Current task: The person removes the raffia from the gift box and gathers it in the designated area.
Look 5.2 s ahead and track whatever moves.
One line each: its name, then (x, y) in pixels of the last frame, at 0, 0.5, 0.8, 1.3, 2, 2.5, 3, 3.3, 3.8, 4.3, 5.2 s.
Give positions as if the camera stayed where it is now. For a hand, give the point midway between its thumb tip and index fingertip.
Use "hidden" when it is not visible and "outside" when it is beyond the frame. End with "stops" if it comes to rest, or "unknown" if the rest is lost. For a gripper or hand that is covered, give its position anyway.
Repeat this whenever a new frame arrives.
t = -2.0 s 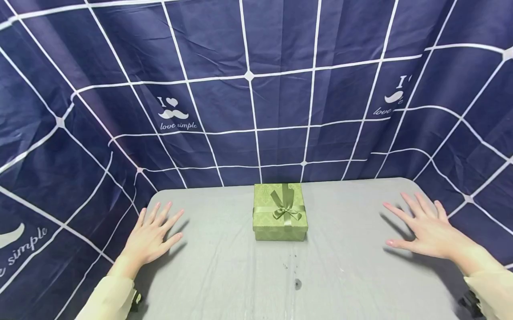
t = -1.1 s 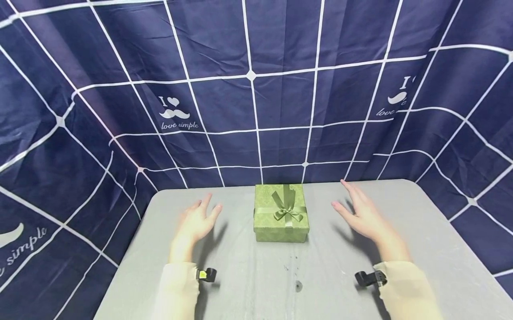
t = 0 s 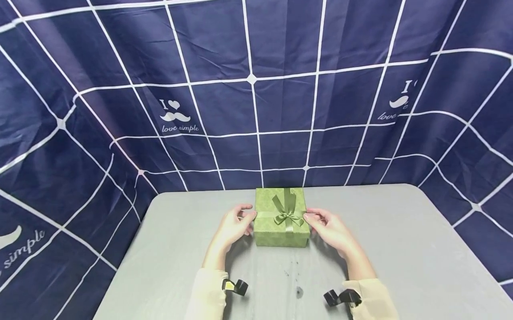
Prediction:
green gift box lid with ribbon bow: (281, 211) (281, 207) (280, 206) (280, 206) (281, 204) (282, 202) (281, 196) (282, 192) (284, 189) (284, 191) (282, 197)
left hand: (262, 211) (266, 211) (266, 210) (266, 210) (265, 208) (265, 205) (262, 200) (260, 196) (261, 195) (261, 194) (260, 191)
right hand: (314, 213) (313, 209) (312, 207) (312, 206) (313, 204) (315, 203) (317, 201) (318, 199) (320, 198) (322, 196) (322, 193)

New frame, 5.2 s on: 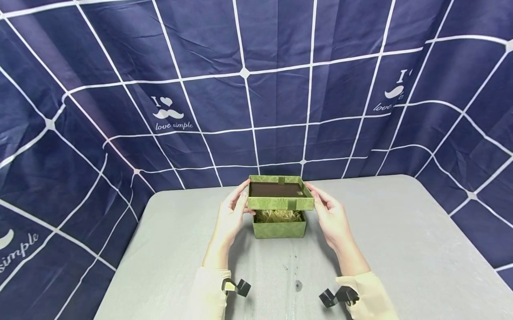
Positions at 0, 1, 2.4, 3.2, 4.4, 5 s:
green gift box lid with ribbon bow: (278, 192) (278, 195) (241, 192) (206, 205) (210, 217) (211, 218)
left hand: (256, 187) (256, 189) (223, 185) (189, 201) (194, 216) (193, 213)
right hand: (318, 188) (318, 193) (279, 191) (238, 204) (239, 216) (236, 219)

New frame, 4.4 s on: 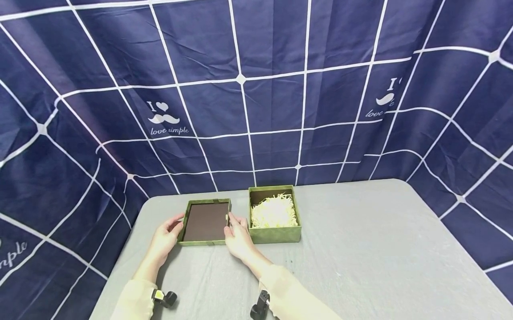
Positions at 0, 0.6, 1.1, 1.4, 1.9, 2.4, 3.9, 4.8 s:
bunch of pale yellow raffia: (273, 212) (273, 212) (273, 212) (273, 212) (273, 212) (273, 212) (264, 212) (261, 213)
left hand: (189, 221) (187, 218) (194, 201) (204, 195) (226, 193) (254, 207) (260, 214) (261, 214)
right hand: (234, 220) (231, 223) (231, 214) (253, 201) (282, 197) (288, 204) (270, 210) (266, 215)

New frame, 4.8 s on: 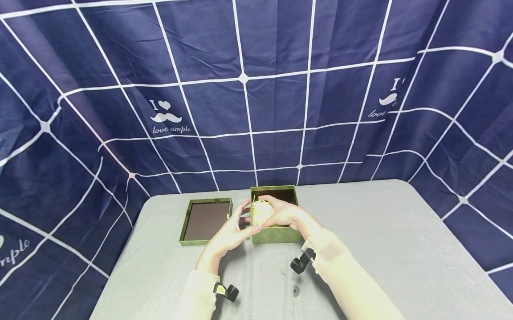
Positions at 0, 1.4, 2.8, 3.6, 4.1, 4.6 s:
bunch of pale yellow raffia: (265, 212) (267, 209) (276, 196) (288, 185) (307, 176) (325, 179)
right hand: (268, 214) (272, 213) (284, 190) (297, 178) (320, 170) (337, 175)

